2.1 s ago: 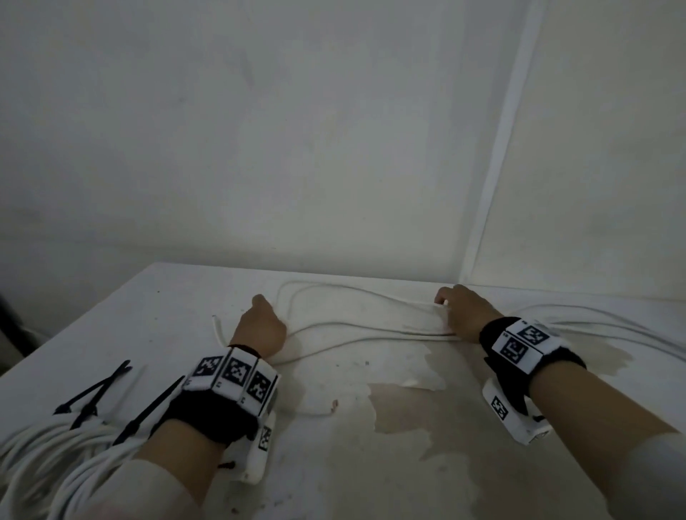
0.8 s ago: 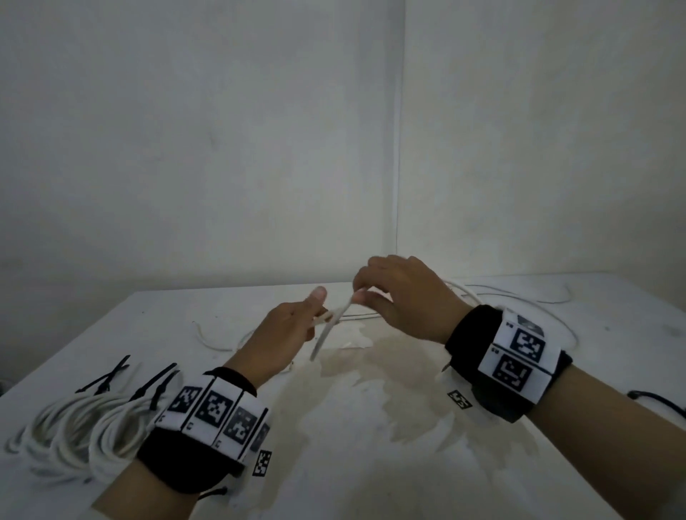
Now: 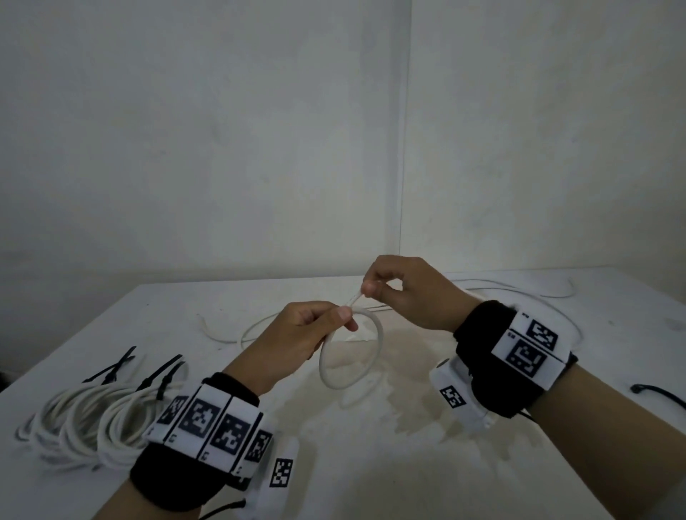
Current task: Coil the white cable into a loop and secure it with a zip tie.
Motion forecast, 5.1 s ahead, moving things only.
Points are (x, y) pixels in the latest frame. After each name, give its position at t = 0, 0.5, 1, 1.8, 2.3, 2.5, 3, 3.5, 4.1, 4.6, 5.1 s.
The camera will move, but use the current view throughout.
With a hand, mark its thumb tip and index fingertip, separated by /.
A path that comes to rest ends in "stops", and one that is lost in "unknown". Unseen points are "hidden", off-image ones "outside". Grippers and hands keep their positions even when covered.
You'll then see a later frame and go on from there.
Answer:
white cable: (352, 343) (348, 340) (350, 332) (353, 326) (351, 332) (344, 331) (352, 326) (362, 313) (326, 285) (318, 298) (338, 333)
left hand: (345, 304)/(357, 330) (354, 300)/(344, 338) (339, 288)/(344, 312) (309, 313)/(326, 319) (341, 316)/(341, 322) (331, 312)/(327, 320) (325, 298)/(342, 327) (332, 286)/(351, 312) (276, 273)/(286, 294) (280, 270)/(290, 293) (329, 293)/(344, 322)
right hand: (359, 284)/(359, 293) (366, 274)/(364, 289) (353, 282)/(346, 299) (359, 287)/(361, 301) (358, 292)/(362, 302) (353, 296)/(361, 310) (371, 291)/(377, 303) (381, 282)/(386, 293) (420, 281)/(418, 282) (362, 334)/(359, 332) (323, 318)/(341, 312)

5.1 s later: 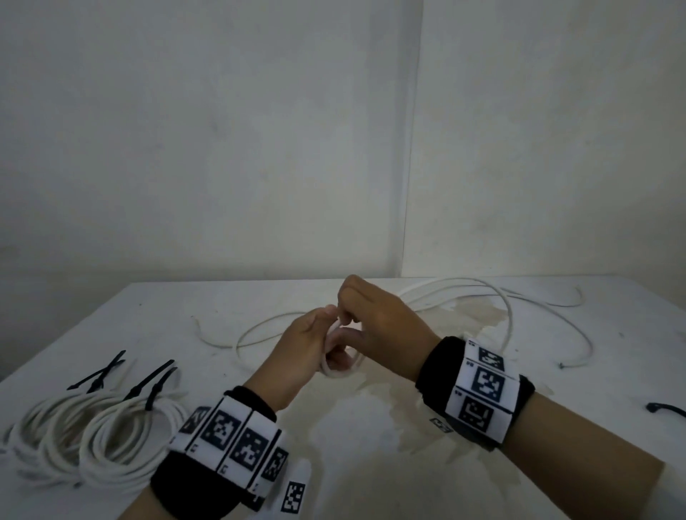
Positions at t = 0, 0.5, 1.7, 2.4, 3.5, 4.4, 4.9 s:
white cable: (341, 345) (346, 344) (291, 287) (305, 304) (351, 325) (361, 312) (370, 346)
left hand: (332, 302)/(347, 334) (334, 300)/(343, 330) (245, 280)/(246, 293) (286, 270)/(294, 295) (325, 281)/(329, 317) (319, 292)/(344, 318) (352, 288)/(357, 332)
right hand: (325, 330)/(344, 323) (339, 309)/(338, 296) (410, 284)/(404, 284) (335, 364)/(325, 357) (380, 288)/(379, 296) (382, 277)/(373, 288) (368, 296)/(360, 310)

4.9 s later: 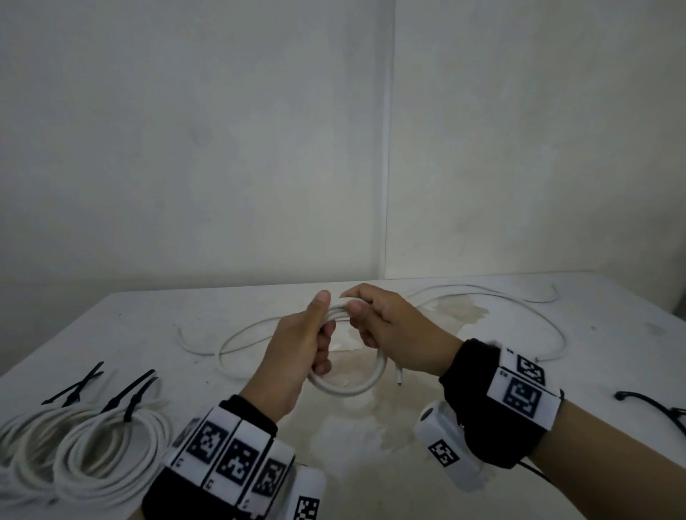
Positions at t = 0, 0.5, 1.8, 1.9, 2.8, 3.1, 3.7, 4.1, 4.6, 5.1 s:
white cable: (347, 347) (339, 335) (323, 314) (333, 313) (345, 336) (372, 354) (459, 369) (520, 378) (518, 373) (410, 341)
black zip tie: (658, 405) (658, 405) (658, 405) (658, 405) (658, 405) (658, 405) (658, 405) (658, 405) outside (517, 320)
left hand: (329, 291)/(334, 334) (312, 283)/(320, 325) (278, 279)/(307, 312) (284, 291)/(322, 316) (305, 295)/(322, 334) (346, 305)/(369, 342) (450, 321)/(443, 351) (505, 334)/(494, 358) (502, 329)/(494, 353) (397, 303)/(393, 316)
right hand: (345, 298)/(337, 312) (355, 283)/(352, 316) (350, 311)/(344, 309) (355, 298)/(347, 295) (365, 288)/(345, 300) (375, 301)/(356, 311) (470, 310)/(450, 310) (620, 368)/(615, 365) (671, 436)/(666, 424) (468, 335)/(466, 325)

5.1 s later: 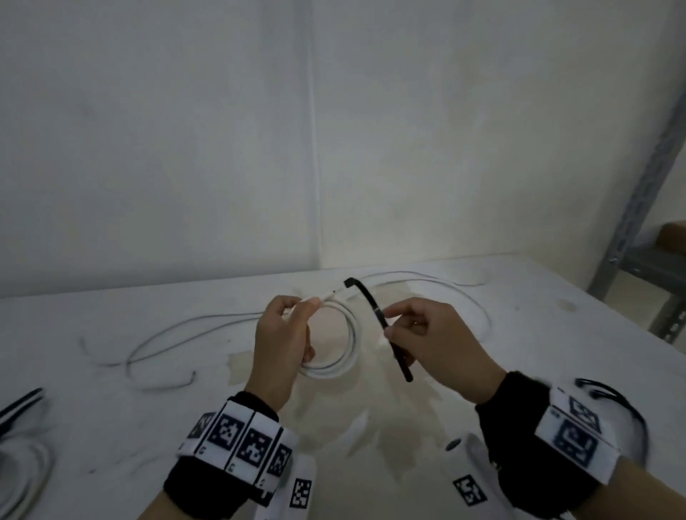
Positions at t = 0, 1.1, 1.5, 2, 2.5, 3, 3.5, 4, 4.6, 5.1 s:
white cable: (327, 337) (235, 325) (237, 326) (244, 324) (256, 333) (257, 334) (251, 333) (255, 339) (258, 343) (273, 353)
black zip tie: (383, 319) (245, 310) (227, 303) (235, 301) (244, 304) (249, 305) (240, 300) (239, 300) (253, 317) (268, 311)
left hand: (313, 297)/(308, 311) (229, 293)/(236, 285) (230, 291)/(237, 285) (222, 281)/(246, 284) (240, 284)/(262, 295) (244, 287)/(267, 290) (240, 284)/(260, 286) (251, 287)/(264, 317) (267, 302)/(279, 303) (281, 310)/(294, 311)
right hand: (384, 327)/(381, 317) (276, 319)/(251, 317) (235, 336)/(224, 326) (249, 309)/(250, 315) (254, 301)/(254, 309) (257, 299)/(258, 308) (247, 303)/(249, 305) (251, 302)/(250, 307) (274, 284)/(269, 295) (289, 268)/(280, 283)

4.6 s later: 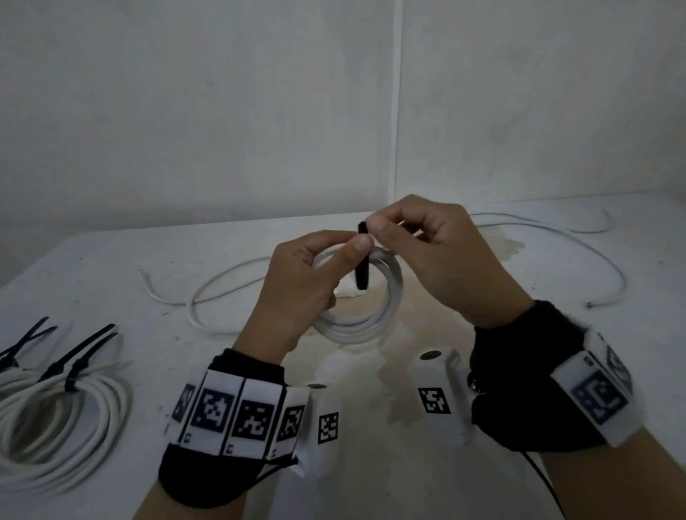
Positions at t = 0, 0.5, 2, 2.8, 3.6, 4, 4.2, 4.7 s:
white cable: (357, 294) (377, 309) (352, 351) (161, 387) (50, 447) (55, 436) stops
black zip tie: (362, 257) (385, 249) (352, 189) (197, 245) (97, 348) (104, 355) stops
white cable: (477, 215) (477, 215) (477, 215) (477, 215) (477, 215) (477, 215) (477, 215) (322, 250)
left hand: (364, 239)/(374, 242) (385, 250)/(394, 253) (359, 225)/(369, 261) (187, 310)/(197, 291) (83, 381)/(95, 383) (95, 363)/(79, 346) (152, 305)/(141, 300) (214, 301)/(210, 302)
right hand: (368, 216)/(363, 230) (389, 193)/(381, 213) (370, 189)/(363, 215) (243, 281)/(222, 262) (189, 308)/(207, 280) (252, 289)/(267, 273) (301, 291)/(317, 271) (350, 258)/(350, 248)

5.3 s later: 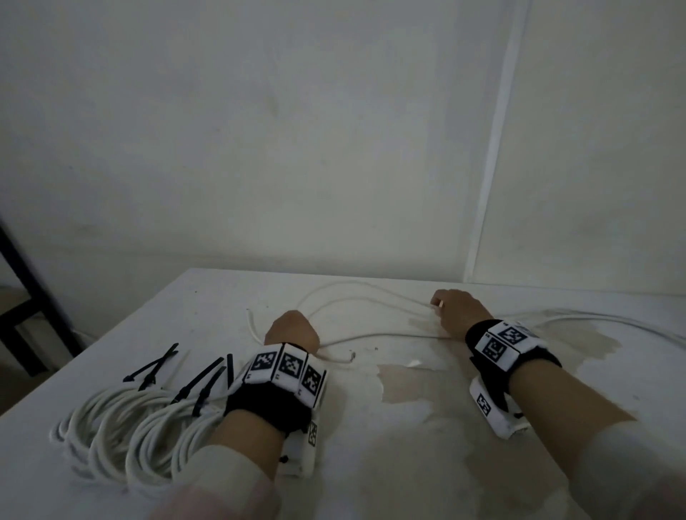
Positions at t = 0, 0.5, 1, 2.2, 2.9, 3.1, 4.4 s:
white cable: (402, 297) (427, 285) (454, 374) (513, 390) (515, 370) (513, 378) (515, 402)
left hand: (300, 338)/(295, 338) (356, 250)/(354, 238) (386, 285)/(396, 286) (455, 297)/(475, 331) (445, 288)/(460, 310) (449, 289)/(454, 315) (408, 315)/(434, 342)
right hand: (441, 308)/(433, 305) (469, 301)/(462, 295) (486, 331)/(480, 342) (480, 299)/(477, 320) (493, 282)/(491, 309) (487, 281)/(485, 308) (472, 305)/(478, 328)

